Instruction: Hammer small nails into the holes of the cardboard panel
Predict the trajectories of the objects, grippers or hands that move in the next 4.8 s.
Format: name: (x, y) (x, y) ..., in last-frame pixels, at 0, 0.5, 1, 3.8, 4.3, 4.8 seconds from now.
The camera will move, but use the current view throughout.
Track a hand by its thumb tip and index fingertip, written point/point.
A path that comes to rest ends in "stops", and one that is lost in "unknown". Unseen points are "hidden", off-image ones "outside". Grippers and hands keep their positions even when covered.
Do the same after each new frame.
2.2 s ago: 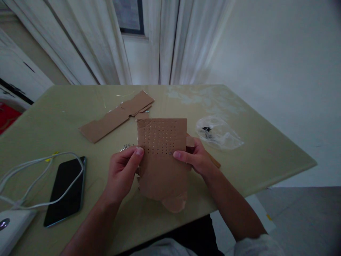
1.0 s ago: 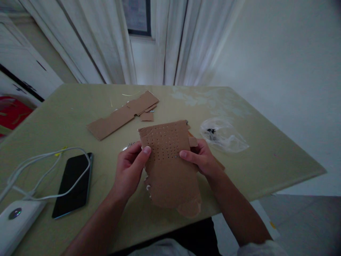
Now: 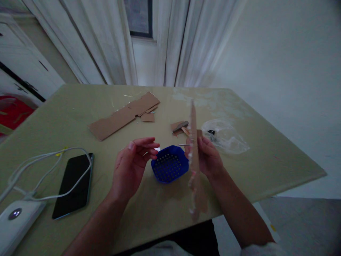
perforated cardboard panel: (195, 161) (220, 152) (229, 155) (171, 179) (172, 168) (171, 167)
small metal nail: (182, 146) (196, 147) (209, 149) hidden hidden (173, 161)
left hand: (135, 140)/(151, 141) (140, 143)/(155, 144) (142, 145)/(156, 147) unknown
right hand: (197, 139)/(192, 143) (208, 133)/(203, 145) (204, 135)/(204, 148) (182, 163)/(181, 150) (184, 154)/(184, 141) (173, 165)/(179, 149)

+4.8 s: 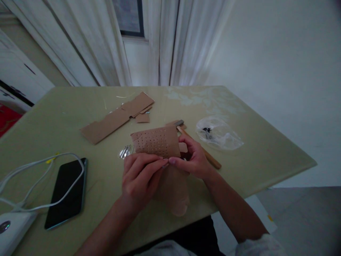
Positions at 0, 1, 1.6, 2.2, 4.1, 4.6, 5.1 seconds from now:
perforated cardboard panel: (166, 168) (167, 158) (166, 160) (165, 161) (159, 182) (165, 164) (165, 173)
left hand: (161, 162)/(166, 162) (119, 149)/(121, 152) (119, 147)/(119, 147) (121, 148)/(123, 147) unknown
right hand: (167, 166)/(174, 149) (178, 142)/(179, 134) (179, 145)/(178, 135) (178, 146)/(176, 135) (171, 164)/(174, 155) (176, 150)/(177, 141) (168, 163)/(172, 151)

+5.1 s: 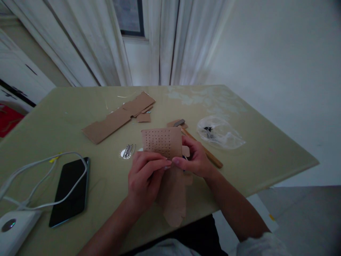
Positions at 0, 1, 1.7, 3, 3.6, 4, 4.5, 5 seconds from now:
perforated cardboard panel: (168, 171) (176, 157) stops
left hand: (163, 162)/(169, 163) (123, 140)/(124, 136) (123, 142)/(123, 138) (150, 139)/(145, 138) (148, 143)/(148, 143) (148, 141)/(149, 144) (151, 142)/(150, 144) (153, 144)/(152, 143)
right hand: (171, 161)/(174, 150) (179, 139)/(178, 135) (174, 139)/(175, 137) (185, 133)/(188, 133) (185, 125)/(185, 136) (177, 135)/(180, 137) (175, 136)/(178, 136) (173, 141)/(173, 137)

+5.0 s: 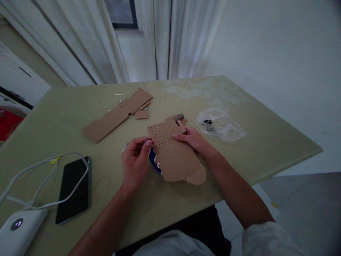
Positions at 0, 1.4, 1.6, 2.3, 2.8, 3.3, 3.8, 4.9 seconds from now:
wooden-handled hammer: (181, 124) (181, 124) (181, 124) (181, 124) (181, 124) (183, 126) (198, 109) (168, 138)
left hand: (151, 140)/(150, 139) (154, 142)/(156, 141) (154, 143)/(156, 141) (154, 143)/(157, 142) (155, 144)/(158, 143) stops
right hand: (171, 136)/(172, 132) (171, 136)/(171, 131) (171, 136)/(172, 131) (171, 136)/(171, 131) (175, 128)/(179, 133) (187, 130)/(187, 128) (196, 112)/(195, 118) (176, 139)/(190, 148)

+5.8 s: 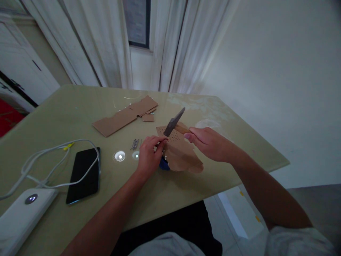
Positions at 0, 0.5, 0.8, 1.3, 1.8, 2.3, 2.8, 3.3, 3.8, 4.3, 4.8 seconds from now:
wooden-handled hammer: (182, 129) (180, 134) (179, 134) (181, 134) (181, 132) (178, 143) (178, 144) (188, 123) (220, 112) (224, 115) (224, 115)
left hand: (164, 140)/(167, 141) (163, 140)/(166, 142) (164, 141)/(167, 142) (164, 142)/(167, 143) (166, 143)/(167, 143) (168, 147)/(167, 140) (170, 148)/(167, 140) (164, 140)/(162, 135) (142, 142)/(135, 142) (130, 144)/(128, 148) (131, 145)/(129, 150)
right hand: (182, 135)/(191, 144) (182, 137)/(191, 146) (182, 137)/(191, 145) (182, 138)/(191, 146) (183, 137)/(191, 146) (181, 141)/(190, 148) (180, 142)/(186, 149) (188, 127)/(194, 136) (217, 114)/(211, 124) (221, 116)/(214, 125) (222, 116)/(215, 125)

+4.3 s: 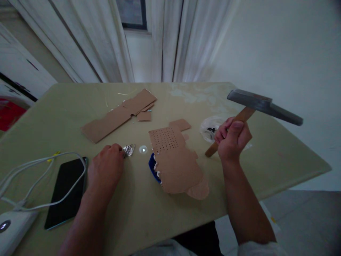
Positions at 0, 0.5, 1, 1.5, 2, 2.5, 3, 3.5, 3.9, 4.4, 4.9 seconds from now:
small metal nail: hidden hidden hidden hidden hidden (136, 144) (164, 142) (161, 148) stops
left hand: (121, 150)/(121, 154) (123, 151)/(123, 156) (128, 152)/(126, 157) (145, 155)/(146, 157) (139, 156)/(141, 157) (135, 146)/(137, 144) (160, 142)/(157, 140) (159, 148)/(157, 147) (160, 148)/(159, 148) stops

